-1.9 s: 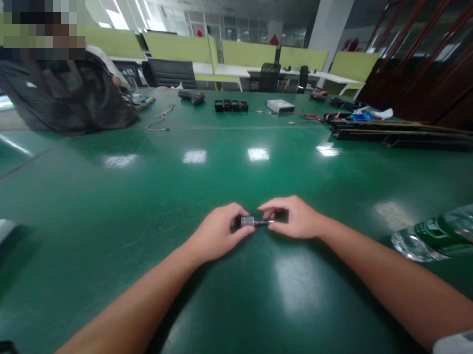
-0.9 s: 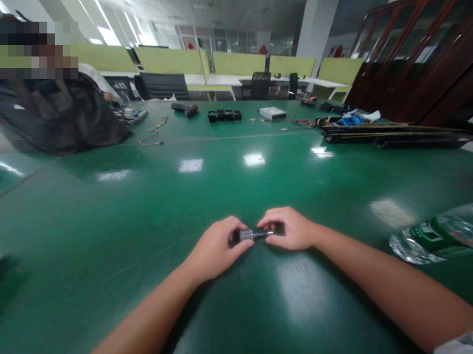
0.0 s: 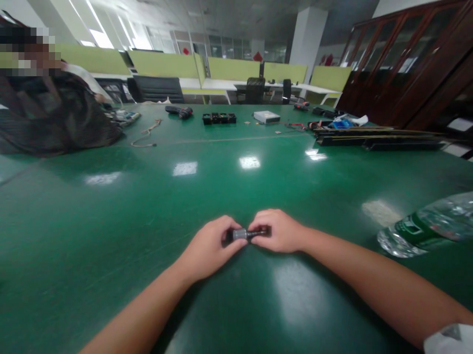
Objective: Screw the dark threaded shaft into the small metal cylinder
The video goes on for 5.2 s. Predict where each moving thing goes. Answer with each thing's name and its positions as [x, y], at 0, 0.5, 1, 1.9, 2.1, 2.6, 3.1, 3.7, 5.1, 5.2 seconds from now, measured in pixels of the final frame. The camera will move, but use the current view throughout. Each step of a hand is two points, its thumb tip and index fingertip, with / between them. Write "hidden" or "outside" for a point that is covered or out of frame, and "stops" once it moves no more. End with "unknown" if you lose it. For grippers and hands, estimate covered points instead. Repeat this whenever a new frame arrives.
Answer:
right hand: [255, 241]/[250, 237] [253, 240]/[249, 237] [257, 241]/[251, 239] [261, 241]/[260, 237] [261, 240]/[260, 237] [272, 232]/[272, 231] [269, 235]/[269, 233] [264, 238]/[253, 225] [257, 245]/[252, 240] [257, 245]/[253, 240]

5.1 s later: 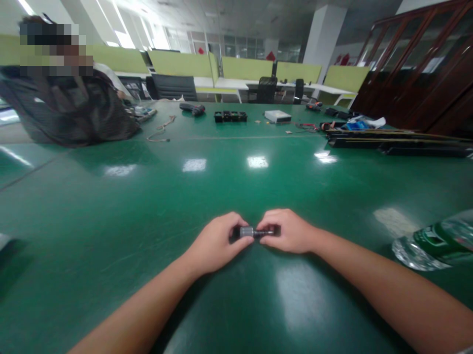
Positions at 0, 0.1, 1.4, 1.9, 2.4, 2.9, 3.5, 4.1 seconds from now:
right hand: [263, 241]/[258, 236] [263, 242]/[259, 237] [271, 238]/[271, 235] [278, 232]/[277, 230] [272, 238]/[256, 221] [273, 239]/[255, 223] [261, 239]/[256, 235] [263, 239]/[258, 236]

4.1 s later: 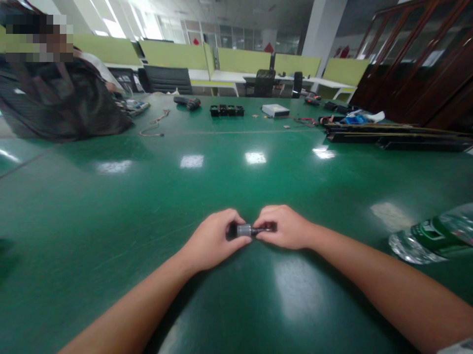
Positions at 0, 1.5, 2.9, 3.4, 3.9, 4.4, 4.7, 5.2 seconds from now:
right hand: [260, 236]/[254, 233] [263, 234]/[259, 231] [273, 230]/[271, 228] [263, 235]/[255, 229] [262, 238]/[246, 219] [253, 237]/[247, 231] [252, 234]/[248, 231] [254, 233]/[249, 231]

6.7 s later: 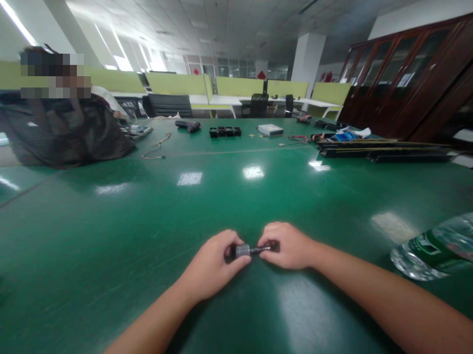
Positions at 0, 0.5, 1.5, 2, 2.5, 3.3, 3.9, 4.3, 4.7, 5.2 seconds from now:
right hand: [263, 256]/[260, 253] [268, 254]/[267, 252] [274, 252]/[273, 251] [267, 253]/[257, 241] [260, 258]/[253, 250] [263, 259]/[259, 254] [263, 258]/[262, 253] [270, 255]/[271, 253] [278, 244]/[279, 243] [268, 253]/[270, 252]

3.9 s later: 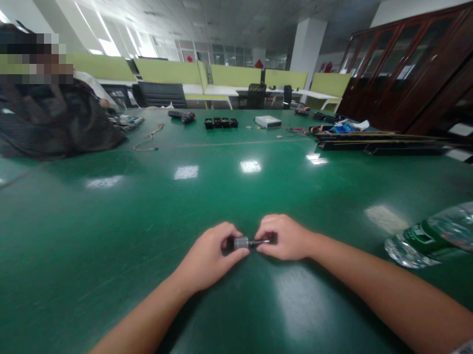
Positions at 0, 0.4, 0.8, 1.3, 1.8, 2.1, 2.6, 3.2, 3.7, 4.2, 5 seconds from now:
right hand: [259, 250]/[258, 245] [266, 247]/[267, 245] [274, 236]/[275, 235] [264, 245]/[266, 244] [268, 243]/[253, 227] [272, 247]/[247, 227] [260, 249]/[254, 240] [255, 248]/[252, 244] [257, 248]/[253, 245] [257, 251]/[256, 244] [258, 249]/[258, 244]

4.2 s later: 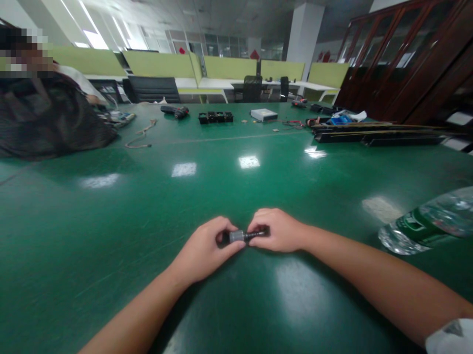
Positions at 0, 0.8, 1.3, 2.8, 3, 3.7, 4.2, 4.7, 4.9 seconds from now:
right hand: [251, 244]/[251, 238] [253, 243]/[253, 238] [256, 241]/[256, 237] [268, 234]/[267, 232] [266, 236]/[266, 234] [259, 242]/[245, 225] [251, 242]/[246, 238] stops

